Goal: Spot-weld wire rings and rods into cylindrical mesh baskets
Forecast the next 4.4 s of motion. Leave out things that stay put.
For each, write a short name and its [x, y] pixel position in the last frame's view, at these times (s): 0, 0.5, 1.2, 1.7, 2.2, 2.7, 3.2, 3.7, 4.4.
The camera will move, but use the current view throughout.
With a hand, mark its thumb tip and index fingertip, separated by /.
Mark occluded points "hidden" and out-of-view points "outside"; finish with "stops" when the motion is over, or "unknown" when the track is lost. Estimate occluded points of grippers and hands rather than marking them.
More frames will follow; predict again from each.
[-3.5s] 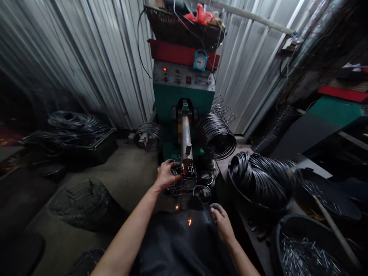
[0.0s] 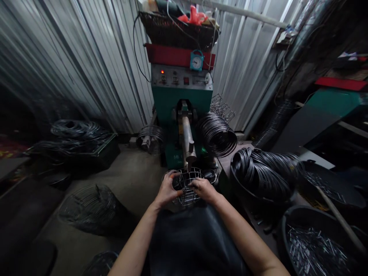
round wire mesh basket: [187, 187] [187, 182] [186, 177] [183, 176] [184, 194] [192, 197] [191, 199] [189, 194] [188, 188]
bunch of short metal rods: hidden hidden hidden [214, 200] [211, 211] [199, 199] hidden hidden hidden
left hand: [181, 190]/[181, 175] [181, 186]/[180, 171] [182, 177]/[178, 164] [177, 183]/[165, 170] [180, 202]/[170, 181] [188, 210]/[186, 185] [186, 207]/[185, 188] [183, 200]/[184, 186] [184, 188]/[184, 175]
right hand: [192, 188]/[188, 188] [191, 182]/[187, 183] [194, 171]/[192, 171] [213, 197]/[212, 199] [210, 214]/[207, 210] [197, 203]/[194, 202] [195, 211]/[190, 206] [191, 201]/[188, 201] [192, 187]/[189, 187]

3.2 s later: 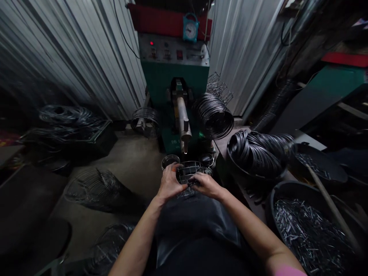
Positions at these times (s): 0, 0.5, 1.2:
round wire mesh basket: [189, 176] [187, 172] [186, 167]
left hand: [184, 183]/[183, 167] [181, 178]/[182, 165] [182, 167]/[182, 156]
right hand: [193, 186]/[188, 182] [189, 178]/[186, 178] [190, 166]/[187, 166]

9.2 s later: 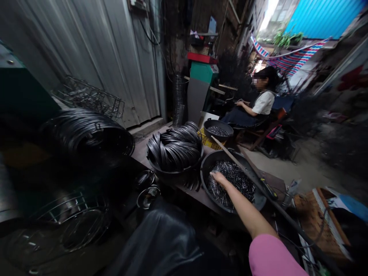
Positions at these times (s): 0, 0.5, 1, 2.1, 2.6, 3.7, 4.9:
round wire mesh basket: [72, 226] [72, 226] [72, 226] [74, 223] [72, 240] [90, 250] [87, 236]
bunch of short metal rods: hidden hidden [196, 184] [160, 209] [162, 210] [94, 239] hidden

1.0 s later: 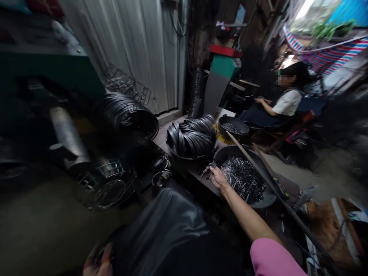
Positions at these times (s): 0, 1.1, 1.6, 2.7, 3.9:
round wire mesh basket: [106, 184] [111, 183] [110, 194] [123, 203] [120, 193]
bunch of short metal rods: [208, 171] [176, 186] [177, 186] [129, 193] hidden
left hand: [109, 244]/[101, 244] [98, 195]/[72, 190] [97, 210]/[70, 204] [116, 217]/[104, 203] [113, 204]/[102, 190]
right hand: [208, 166]/[209, 165] [172, 183]/[173, 180] [172, 185]/[172, 185] [127, 202]/[125, 201] [119, 199]/[115, 199]

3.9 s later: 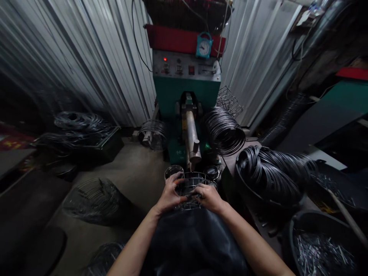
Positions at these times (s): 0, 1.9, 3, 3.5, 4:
round wire mesh basket: [191, 189] [189, 175] [188, 175] [187, 194] [193, 195]
bunch of short metal rods: hidden [225, 214] [227, 229] [203, 204] [201, 199]
left hand: [188, 197]/[187, 181] [187, 175]/[184, 163] [183, 186]/[169, 166] [179, 203]/[172, 181] [182, 206]/[187, 188]
right hand: [193, 197]/[190, 194] [218, 212]/[216, 211] [220, 224]/[217, 221] [201, 216]/[199, 207] [199, 204]/[192, 198]

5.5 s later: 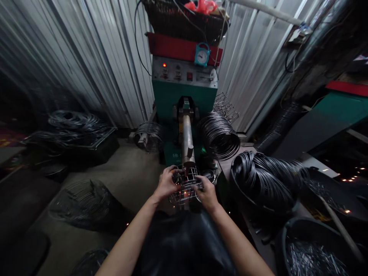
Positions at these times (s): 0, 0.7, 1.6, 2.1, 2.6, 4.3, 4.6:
round wire mesh basket: [185, 186] [182, 180] [183, 190] [183, 190] [182, 190] outside outside
bunch of short metal rods: [198, 186] [215, 221] [220, 222] [221, 225] hidden [188, 197] [175, 202]
left hand: [182, 185]/[182, 171] [178, 184]/[170, 166] [176, 200]/[165, 181] [175, 201]/[163, 181] [179, 170]/[177, 174] [98, 275]/[96, 274] outside/[100, 273]
right hand: [194, 186]/[194, 180] [214, 210]/[214, 210] [217, 224]/[215, 213] [219, 214]/[221, 215] [189, 169]/[190, 171] [176, 200]/[181, 199] [163, 206]/[171, 206]

